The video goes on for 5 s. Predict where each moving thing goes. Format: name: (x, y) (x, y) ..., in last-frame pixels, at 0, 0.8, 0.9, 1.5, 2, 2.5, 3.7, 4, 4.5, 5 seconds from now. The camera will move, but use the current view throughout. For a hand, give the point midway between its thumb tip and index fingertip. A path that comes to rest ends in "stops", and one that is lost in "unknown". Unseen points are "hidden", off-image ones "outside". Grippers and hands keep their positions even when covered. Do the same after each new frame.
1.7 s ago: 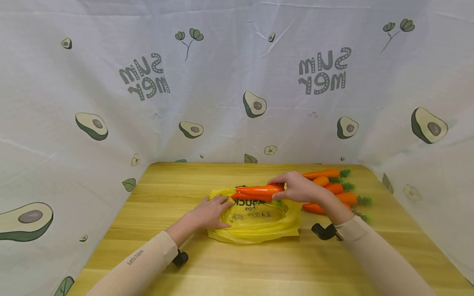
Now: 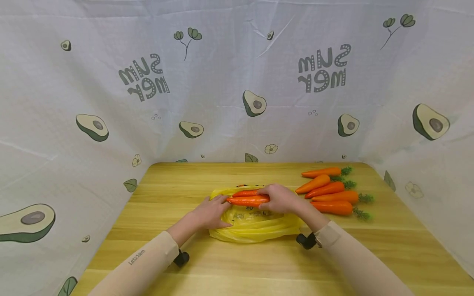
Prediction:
right hand: (267, 203) (270, 205) (270, 205) (273, 205) (272, 204) (272, 204) (276, 204) (276, 206) (277, 201) (294, 190)

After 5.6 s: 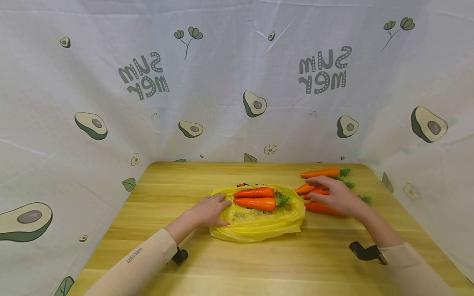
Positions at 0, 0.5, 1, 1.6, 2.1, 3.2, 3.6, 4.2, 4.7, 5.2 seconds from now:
orange toy carrot with green leaves: (324, 209) (324, 209) (324, 209) (324, 209) (330, 210) (331, 211) (331, 212) (333, 212) (339, 210) (337, 204)
right hand: (316, 189) (336, 194) (345, 202) (351, 209) (352, 213) (352, 215) (352, 215) (355, 216) (360, 215) (357, 209)

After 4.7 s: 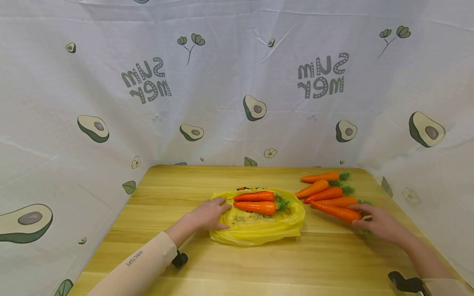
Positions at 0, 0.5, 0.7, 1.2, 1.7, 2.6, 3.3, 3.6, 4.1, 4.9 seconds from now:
orange toy carrot with green leaves: (338, 212) (337, 207) (334, 204) (323, 198) (310, 196) (285, 195) (264, 196) (258, 198) (252, 205) (255, 211)
right hand: (359, 218) (356, 212) (353, 209) (344, 202) (331, 199) (306, 198) (284, 198) (278, 200) (271, 205) (274, 211)

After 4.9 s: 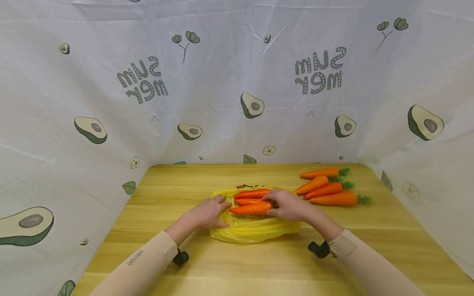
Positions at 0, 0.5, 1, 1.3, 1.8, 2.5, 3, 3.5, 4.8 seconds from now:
right hand: (273, 208) (274, 213) (275, 213) (276, 213) (272, 212) (266, 211) (266, 211) (268, 208) (272, 197)

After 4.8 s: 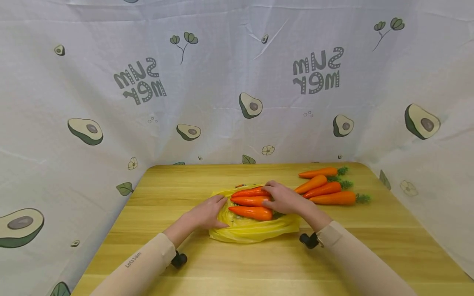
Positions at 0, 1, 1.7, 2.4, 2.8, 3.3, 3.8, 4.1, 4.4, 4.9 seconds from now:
right hand: (271, 197) (269, 205) (269, 205) (287, 190) (307, 183) (327, 185) (341, 187) (344, 189) (341, 191) (350, 197)

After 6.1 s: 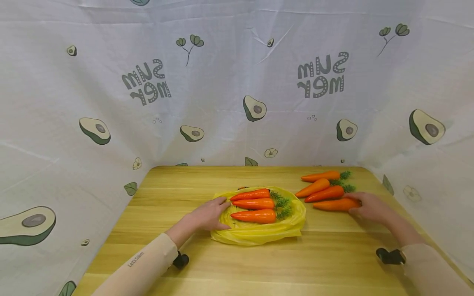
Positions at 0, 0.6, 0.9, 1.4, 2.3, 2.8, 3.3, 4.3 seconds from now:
orange toy carrot with green leaves: (338, 205) (339, 203) (340, 199) (336, 197) (319, 195) (309, 196) (297, 198) (266, 206)
right hand: (357, 205) (358, 205) (356, 202) (348, 199) (333, 197) (321, 198) (309, 199) (281, 206)

